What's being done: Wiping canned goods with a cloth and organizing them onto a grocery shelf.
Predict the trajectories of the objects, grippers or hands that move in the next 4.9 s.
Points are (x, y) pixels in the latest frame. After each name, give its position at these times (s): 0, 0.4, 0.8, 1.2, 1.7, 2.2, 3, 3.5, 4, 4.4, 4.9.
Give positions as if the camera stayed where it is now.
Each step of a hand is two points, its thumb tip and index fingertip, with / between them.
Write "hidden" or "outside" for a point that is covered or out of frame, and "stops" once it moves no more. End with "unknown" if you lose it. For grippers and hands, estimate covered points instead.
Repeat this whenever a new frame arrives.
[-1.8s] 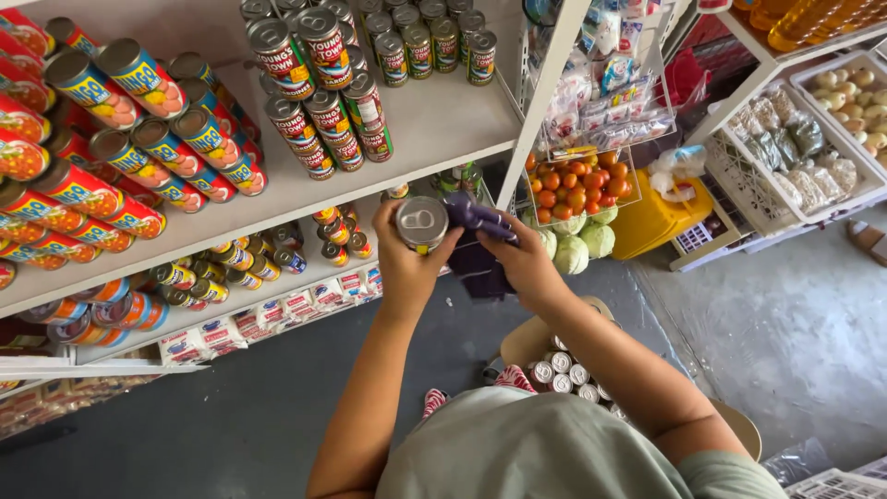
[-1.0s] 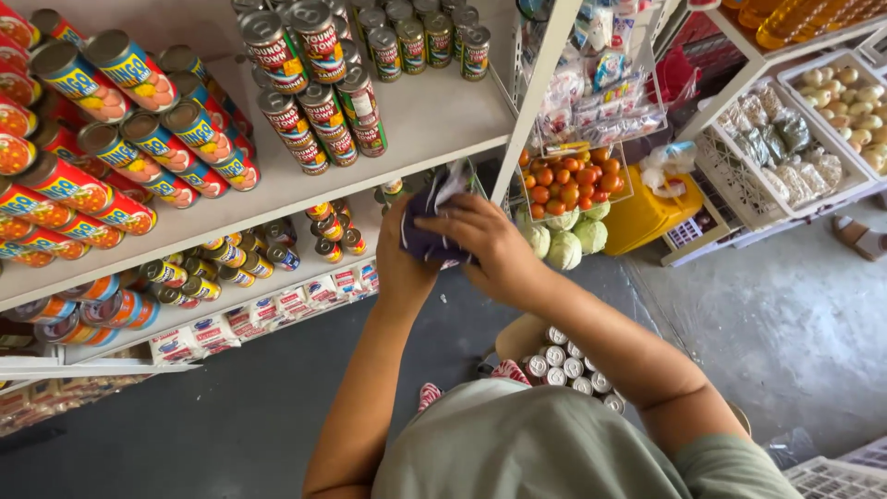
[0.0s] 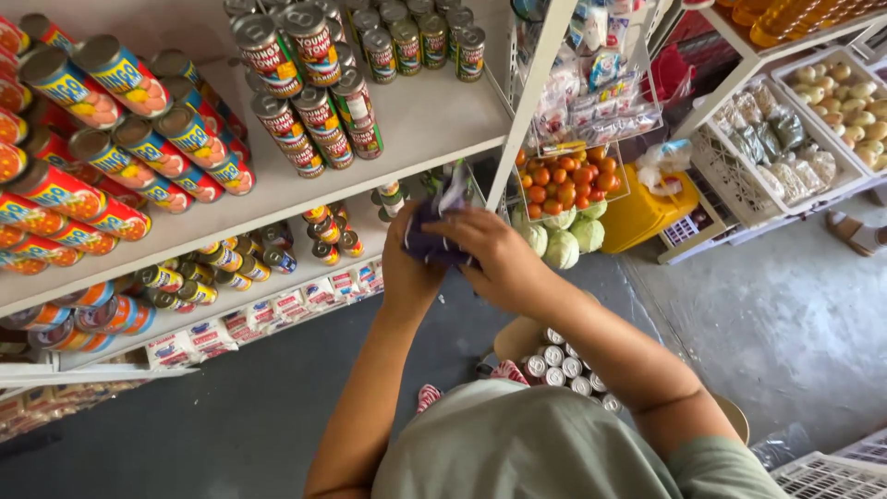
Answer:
dark purple cloth: (437, 229) (458, 227) (433, 268) (426, 254) (432, 236) (426, 246) (471, 226) (475, 153) (464, 140) (456, 134) (461, 117)
small green Young's Town can: (417, 220) (418, 213) (403, 213) (409, 205) (408, 211) (405, 215) (420, 182) (444, 113) (446, 85) (433, 73) (437, 67)
left hand: (463, 254)/(434, 214) (415, 204)/(412, 193) (358, 198)/(407, 195) (382, 203)/(384, 211) (367, 207)/(401, 199) (363, 211)/(396, 204) (456, 197)/(404, 154) (462, 125)/(426, 100) (463, 101)/(433, 71) (452, 88)/(418, 71) (444, 76)/(413, 61)
right hand: (463, 264)/(429, 227) (448, 236)/(443, 197) (442, 298)/(418, 272) (454, 287)/(414, 260) (453, 263)/(407, 246) (455, 277)/(410, 254) (440, 225)/(457, 188) (453, 137)/(474, 138) (455, 107)/(470, 119) (449, 97)/(461, 107) (454, 94)/(469, 99)

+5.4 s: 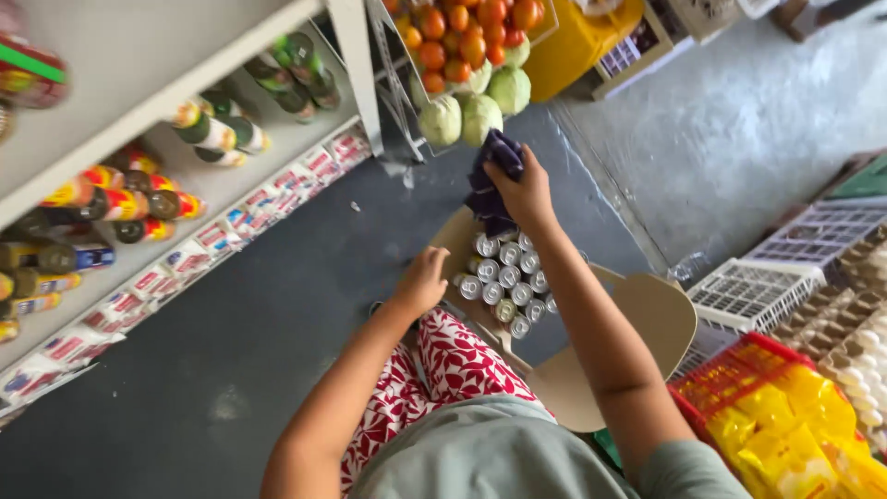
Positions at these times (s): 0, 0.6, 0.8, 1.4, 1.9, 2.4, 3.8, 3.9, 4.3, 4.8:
dark purple cloth: (495, 180) (511, 259) (473, 245) (301, 260) (163, 388) (78, 414) (79, 454) (159, 465) (116, 463) (113, 427)
small green Young's Town can: hidden (454, 262) (417, 236) (212, 280) (137, 296) (122, 316) (155, 330) (123, 309) stops
left hand: (443, 284)/(446, 253) (463, 278)/(449, 249) (427, 249)/(402, 218) (141, 289)/(179, 232) outside/(106, 222) (37, 331)/(138, 252) (28, 319)/(147, 233) outside/(115, 241) outside/(106, 234) outside/(83, 239)
right hand: (483, 167)/(504, 159) (506, 245)/(518, 242) (466, 230)/(475, 218) (292, 227)/(300, 187) (215, 404)/(90, 413) (186, 422)/(11, 488) (149, 479)/(30, 470) (199, 478)/(96, 488) (186, 479)/(62, 497) (175, 423)/(16, 441)

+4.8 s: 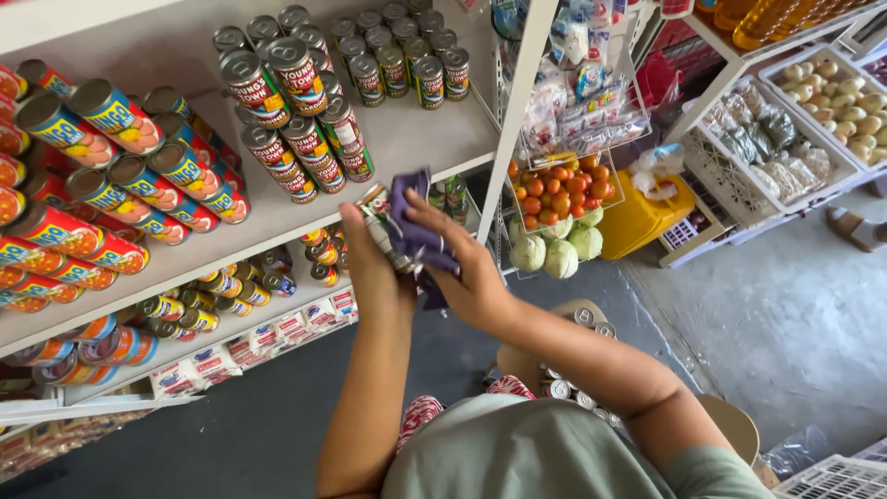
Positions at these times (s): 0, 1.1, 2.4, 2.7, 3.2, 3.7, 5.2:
dark purple cloth: (420, 233) (414, 262) (392, 264) (440, 258) (415, 274) (453, 253) (414, 234)
left hand: (339, 214)/(376, 195) (331, 214)/(391, 199) (348, 216)/(411, 235) (328, 213)/(370, 207) (346, 202)/(394, 208) (344, 211)/(372, 206) (374, 212)/(388, 211)
right hand: (428, 253)/(406, 212) (415, 289)/(401, 257) (413, 296)/(375, 273) (441, 263)/(432, 237) (429, 311)/(400, 272) (463, 242)/(451, 221) (425, 264)/(399, 230)

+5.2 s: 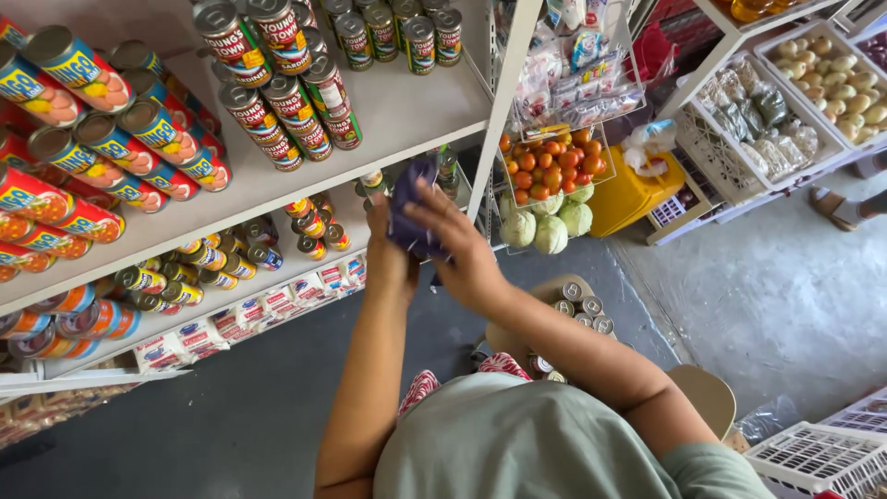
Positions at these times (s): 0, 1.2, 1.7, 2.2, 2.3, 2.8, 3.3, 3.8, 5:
dark purple cloth: (419, 211) (470, 161) (433, 97) (428, 106) (426, 106) (429, 91) (557, 275) (554, 331) (477, 219)
small green Young's Town can: (395, 215) (426, 117) (399, 43) (394, 47) (394, 45) (405, 53) stops
small green Young's Town can: hidden hidden hidden hidden hidden hidden (540, 313) (542, 317) (449, 197)
left hand: (376, 187)/(390, 188) (448, 129)/(411, 109) (418, 59)/(375, 47) (413, 78)/(378, 63) (413, 77)/(377, 60) (405, 75)/(377, 54) (507, 301)/(509, 283) (525, 325)/(537, 303) (438, 186)/(425, 195)
right hand: (428, 243)/(404, 205) (452, 139)/(462, 125) (419, 80)/(438, 79) (419, 89)/(436, 85) (418, 86)/(434, 80) (419, 71)/(428, 56) (551, 267)/(564, 261) (548, 335)/(559, 316) (476, 252)/(467, 219)

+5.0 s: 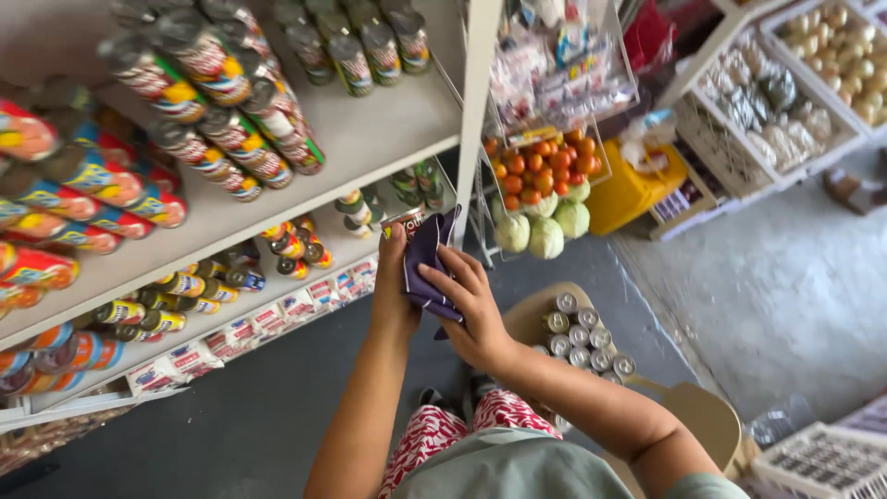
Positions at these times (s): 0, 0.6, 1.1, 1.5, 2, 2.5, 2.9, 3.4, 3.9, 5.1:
dark purple cloth: (431, 263) (391, 222) (401, 271) (393, 246) (391, 266) (435, 226) (402, 255) (425, 236) (414, 264) (465, 236)
small green Young's Town can: (406, 233) (363, 203) (368, 214) (356, 234) (378, 214) (374, 239) (379, 239) (374, 239) (384, 221) (366, 228)
left hand: (393, 221)/(388, 223) (342, 199)/(377, 181) (315, 204)/(381, 191) (319, 222)/(373, 197) (334, 199)/(386, 192) (329, 202)/(361, 191) (344, 209)/(375, 207) (357, 198)/(362, 191) (350, 201)/(396, 201) (326, 211)/(356, 193)
right hand: (433, 300)/(419, 264) (415, 268)/(377, 231) (417, 303)/(385, 284) (421, 283)/(375, 249) (407, 302)/(373, 273) (436, 256)/(433, 216) (409, 285)/(388, 248) (417, 223)/(410, 206) (423, 279)/(395, 255) (455, 242)/(446, 205)

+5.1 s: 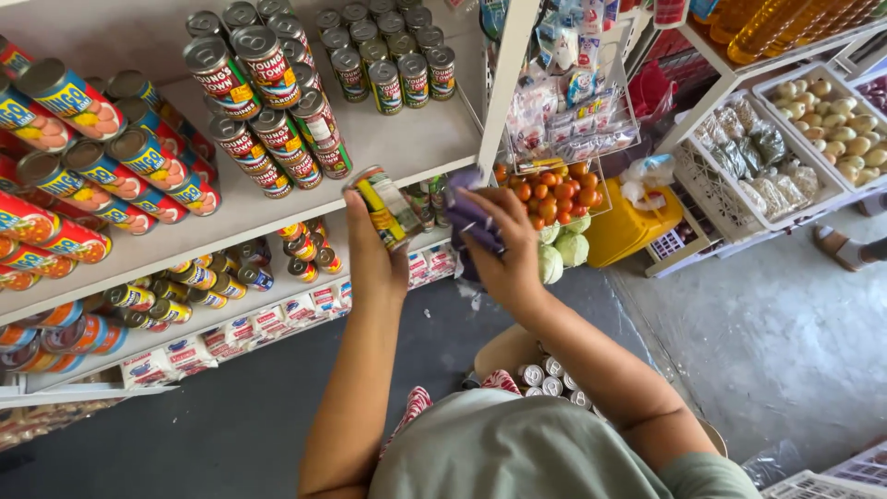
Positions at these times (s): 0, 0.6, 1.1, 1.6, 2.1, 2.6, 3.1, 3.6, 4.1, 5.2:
dark purple cloth: (471, 225) (447, 205) (431, 246) (414, 235) (421, 248) (435, 229) (424, 258) (423, 229) (464, 244) (453, 206)
small green Young's Town can: (384, 208) (422, 216) (401, 223) (393, 227) (400, 215) (404, 229) (410, 215) (404, 223) (391, 220) (406, 221)
left hand: (347, 192)/(375, 182) (388, 190)/(417, 182) (373, 199)/(396, 199) (368, 208)/(404, 205) (373, 201)/(414, 206) (379, 198)/(405, 198) (368, 211)/(403, 208) (374, 210)/(405, 206) (346, 192)/(386, 201) (448, 236)/(405, 200)
right hand: (461, 231)/(458, 194) (431, 212)/(431, 180) (440, 275)/(419, 236) (431, 264)/(401, 229) (423, 281)/(404, 245) (440, 262)/(420, 229) (441, 292)/(409, 265) (429, 265)/(408, 229) (465, 282)/(454, 246) (459, 187)/(464, 158)

